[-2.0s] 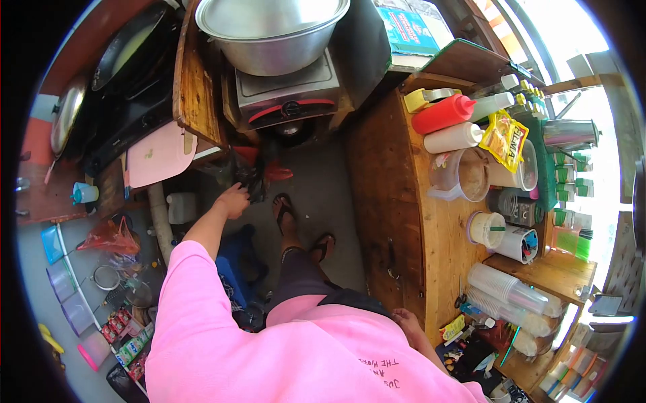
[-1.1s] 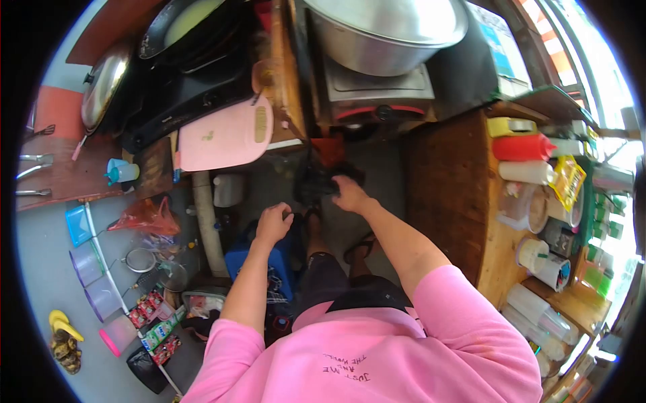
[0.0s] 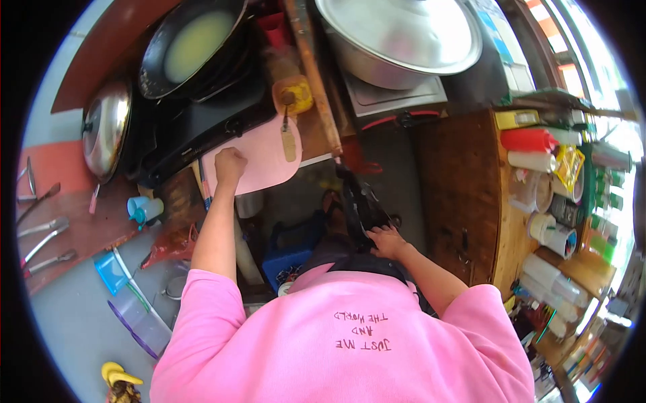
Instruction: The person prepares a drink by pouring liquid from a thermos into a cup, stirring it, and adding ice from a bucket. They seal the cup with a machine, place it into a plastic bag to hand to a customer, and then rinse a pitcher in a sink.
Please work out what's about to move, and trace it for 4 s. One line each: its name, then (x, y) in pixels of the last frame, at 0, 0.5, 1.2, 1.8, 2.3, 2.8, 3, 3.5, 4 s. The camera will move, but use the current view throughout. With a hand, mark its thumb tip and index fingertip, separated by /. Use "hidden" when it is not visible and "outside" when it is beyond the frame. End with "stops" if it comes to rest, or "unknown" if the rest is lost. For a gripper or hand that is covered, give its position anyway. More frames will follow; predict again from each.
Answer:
black plastic bag: (361, 207) (369, 211) (372, 217) (331, 216) (316, 222) hidden hidden hidden hidden
aluminium pot lid with black knob: (402, 28) (402, 28) (402, 28) (402, 28) (402, 28) (402, 28) (411, 12) outside outside
left hand: (241, 156)/(241, 153) (247, 170)/(248, 169) (354, 214)/(356, 209) (318, 228)/(321, 216) (271, 201)/(272, 193) (330, 14)/(318, 10) outside outside unknown
right hand: (374, 249)/(369, 230) (372, 248)/(367, 232) (371, 249)/(363, 234) (351, 211)/(340, 204) (424, 245)/(421, 243) (418, 305)/(416, 301) (418, 298)/(418, 293) (402, 320)/(402, 315) (408, 298)/(407, 295)

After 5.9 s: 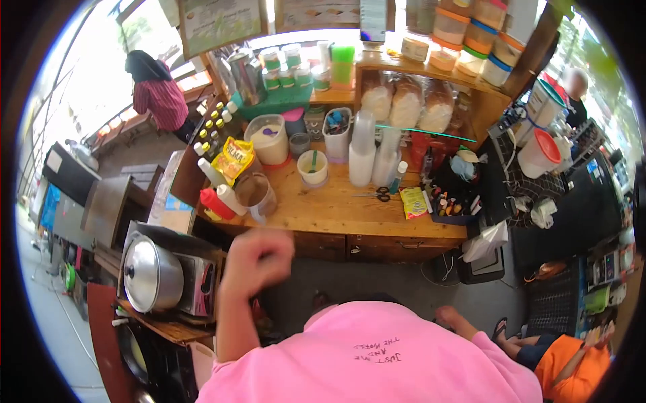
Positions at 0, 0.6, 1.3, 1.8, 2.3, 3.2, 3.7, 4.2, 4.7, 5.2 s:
clear plastic pitcher: (256, 195) (268, 202) (376, 243) (514, 301) (550, 329) (579, 299) (580, 286) (572, 297) (564, 322) (562, 376)
left hand: (276, 265)/(269, 256) (268, 219)/(268, 218) (359, 256)/(357, 254) (506, 303)/(503, 300) (548, 321)/(546, 316) (576, 290)/(572, 287) (573, 282)/(570, 280) (569, 289)/(566, 286) (565, 314)/(563, 309) (564, 370)/(560, 368)
right hand: (434, 310)/(432, 310) (405, 319)/(406, 318) (422, 333)/(421, 335) (498, 362)/(495, 364) (523, 372)/(522, 374) unknown

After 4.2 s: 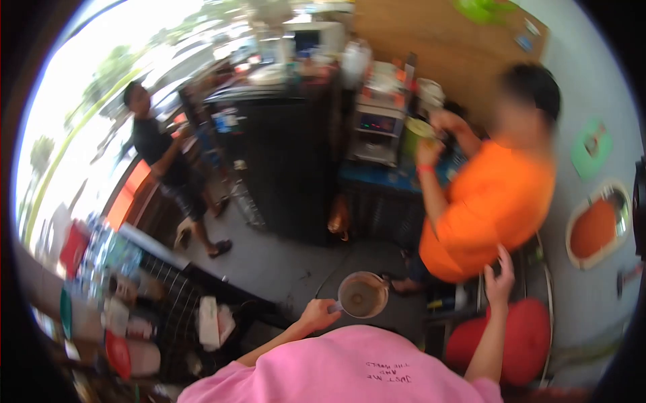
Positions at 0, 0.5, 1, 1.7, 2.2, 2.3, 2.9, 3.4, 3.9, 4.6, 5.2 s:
clear plastic pitcher: (362, 295) (402, 295) (493, 268) (515, 262) (514, 269) (512, 269) (506, 265) (507, 263) (507, 262) (510, 267) (511, 268)
left hand: (340, 311)/(334, 307) (385, 305)/(375, 302) (484, 273)/(476, 279) (513, 266)/(506, 269) (512, 272)/(504, 273) (511, 271)/(502, 271) (503, 266)/(497, 265) (505, 263)/(500, 264) (505, 263)/(501, 262) (506, 268)/(501, 268) (506, 268)/(502, 268)
right hand: (491, 266)/(500, 246) (466, 322)/(469, 314) (539, 263)/(538, 269) (537, 250)/(541, 254) (543, 258)/(544, 259) (540, 269)/(539, 270) (436, 343)/(430, 351) (394, 354)/(389, 354) (398, 346)/(397, 347) (423, 350)/(420, 349) (415, 347)/(412, 346)

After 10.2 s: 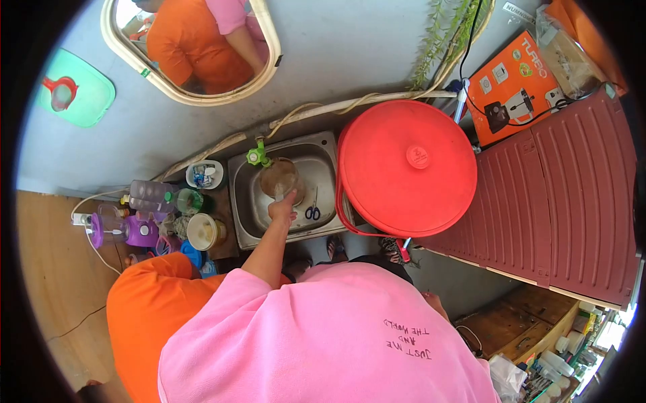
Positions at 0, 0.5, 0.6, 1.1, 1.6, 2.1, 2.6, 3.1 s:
left hand: (295, 188)/(288, 198) (279, 186)/(285, 195) (280, 188)/(284, 194) (280, 188)/(282, 192) (281, 188)/(283, 192) (278, 189)/(282, 194) (274, 186)/(280, 195) (273, 190)/(277, 196)
right hand: (418, 293)/(417, 291) (423, 291)/(420, 289) (424, 290)/(421, 287) (420, 258)/(416, 259) (404, 244)/(402, 247) (372, 276)/(372, 278) (353, 293)/(356, 294) (350, 285)/(350, 283)

